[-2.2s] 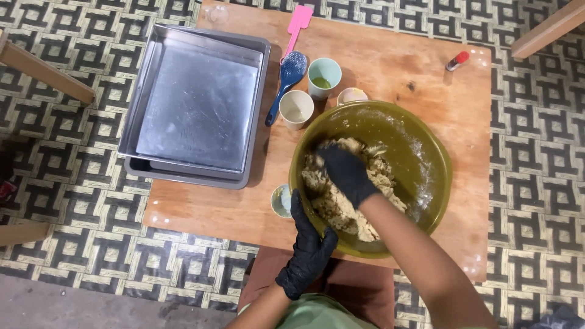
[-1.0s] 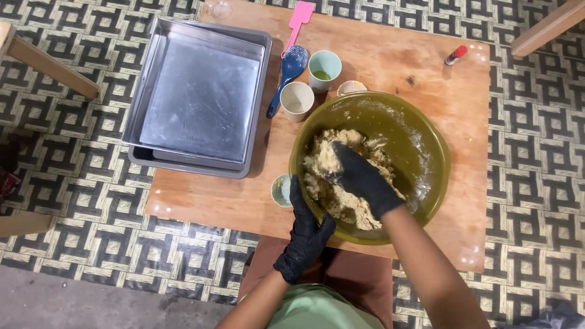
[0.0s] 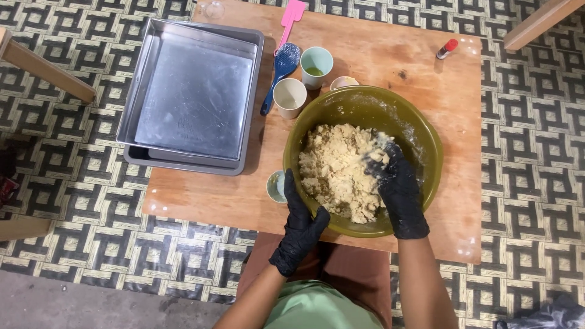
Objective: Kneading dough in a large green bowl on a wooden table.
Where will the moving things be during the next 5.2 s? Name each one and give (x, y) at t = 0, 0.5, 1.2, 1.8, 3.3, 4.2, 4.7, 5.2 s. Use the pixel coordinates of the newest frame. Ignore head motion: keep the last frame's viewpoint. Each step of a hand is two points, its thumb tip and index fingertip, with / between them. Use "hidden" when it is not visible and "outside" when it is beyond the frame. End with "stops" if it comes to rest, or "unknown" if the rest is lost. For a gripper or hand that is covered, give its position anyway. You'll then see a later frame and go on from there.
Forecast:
pale crumbly dough: (342, 171) (341, 170) (341, 171) (341, 171) (337, 173) (342, 173) (348, 156) (340, 165)
right hand: (373, 156)/(388, 132) (364, 157)/(372, 138) (365, 170)/(372, 157) (361, 174)/(374, 151) (340, 150)/(341, 125) (340, 164)/(322, 146) (330, 192)/(321, 164) (361, 204)/(346, 177)

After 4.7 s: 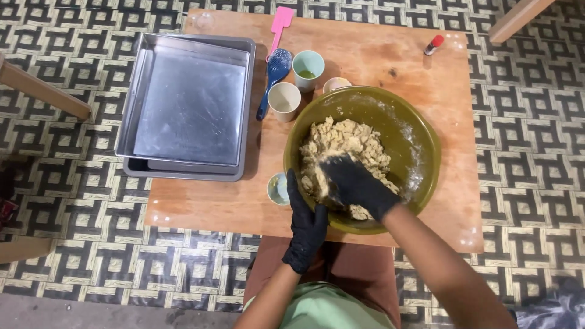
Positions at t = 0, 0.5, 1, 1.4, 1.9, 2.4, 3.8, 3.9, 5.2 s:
pale crumbly dough: (346, 155) (338, 165) (337, 168) (341, 168) (340, 163) (339, 171) (342, 168) (342, 162) (344, 157)
left hand: (320, 201)/(288, 174) (321, 202)/(289, 172) (322, 203)/(290, 170) (322, 202)/(289, 169) (322, 203)/(290, 167) (318, 201)/(293, 171) (311, 186)/(280, 160) (311, 183)/(282, 157) (312, 180)/(280, 153)
right hand: (330, 192)/(319, 165) (361, 202)/(345, 176) (344, 156)/(354, 132) (353, 164)/(359, 135) (352, 154)/(360, 131) (333, 159)/(321, 150) (356, 173)/(348, 140) (356, 203)/(344, 169) (383, 193)/(375, 173)

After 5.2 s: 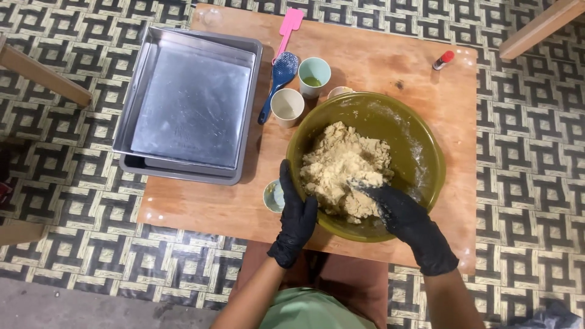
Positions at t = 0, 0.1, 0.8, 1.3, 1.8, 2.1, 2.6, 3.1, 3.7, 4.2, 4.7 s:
pale crumbly dough: (345, 170) (343, 169) (345, 168) (343, 168) (343, 169) (343, 169) (341, 169) (342, 176) (361, 160) (356, 173) (347, 166)
right hand: (381, 210)/(375, 188) (376, 204)/(374, 185) (369, 181)/(378, 157) (359, 180)/(362, 172) (367, 174)/(371, 165) (367, 177)/(360, 165) (351, 140)/(362, 123) (321, 161)/(317, 140) (326, 188)/(309, 157) (321, 154)/(321, 139) (339, 217)/(331, 181)

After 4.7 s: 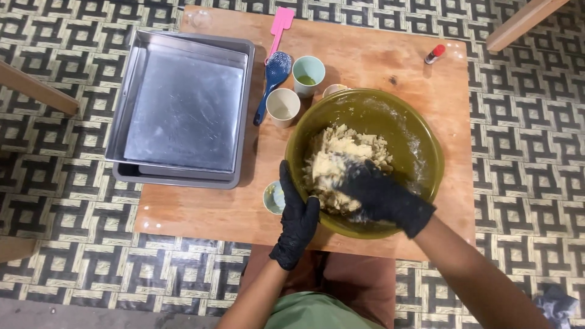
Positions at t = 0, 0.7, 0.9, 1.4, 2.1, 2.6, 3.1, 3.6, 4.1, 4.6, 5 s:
pale crumbly dough: (346, 164) (352, 163) (347, 166) (345, 167) (349, 163) (347, 177) (343, 169) stops
right hand: (340, 216)/(330, 180) (316, 169)/(308, 156) (321, 171)/(313, 147) (341, 179)/(341, 148) (322, 193)/(322, 172) (377, 198)/(371, 152) (362, 190)/(357, 162) (349, 204)/(362, 171) (350, 199)/(355, 166) (346, 189)/(359, 147) (359, 181)/(354, 151)

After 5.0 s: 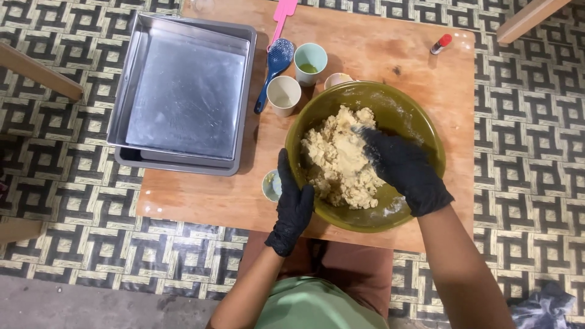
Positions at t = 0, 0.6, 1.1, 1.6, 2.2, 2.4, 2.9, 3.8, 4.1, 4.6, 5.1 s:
pale crumbly dough: (344, 155) (345, 155) (340, 156) (343, 157) (348, 149) (347, 155) (347, 151) (340, 173) (347, 171) (355, 166) (338, 167)
right hand: (358, 170)/(354, 140) (381, 167)/(385, 139) (336, 163)/(342, 129) (324, 139)/(333, 122) (341, 179)/(325, 156) (338, 168)/(324, 143) (333, 195)/(327, 165) (319, 132)/(315, 119) (311, 179)/(301, 148) (314, 159)/(313, 145) (332, 144)/(341, 114)

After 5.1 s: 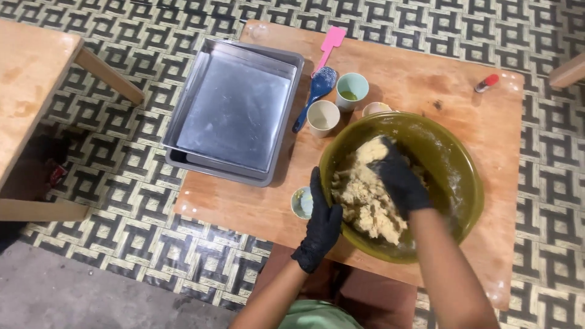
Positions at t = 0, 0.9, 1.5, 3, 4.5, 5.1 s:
pale crumbly dough: (368, 190) (379, 182) (368, 185) (373, 177) (376, 186) (373, 191)
large green bowl: (400, 186) (399, 178) (399, 176) (393, 174) (397, 181) (397, 181)
left hand: (335, 201)/(310, 170) (335, 199)/(312, 169) (335, 195)/(313, 165) (331, 189)/(308, 161) (329, 194)/(307, 166) (331, 195)/(308, 165)
right hand: (365, 166)/(377, 139) (367, 207)/(349, 183) (370, 162)/(376, 139) (347, 212)/(339, 186) (404, 240)/(397, 209) (391, 193)/(402, 172)

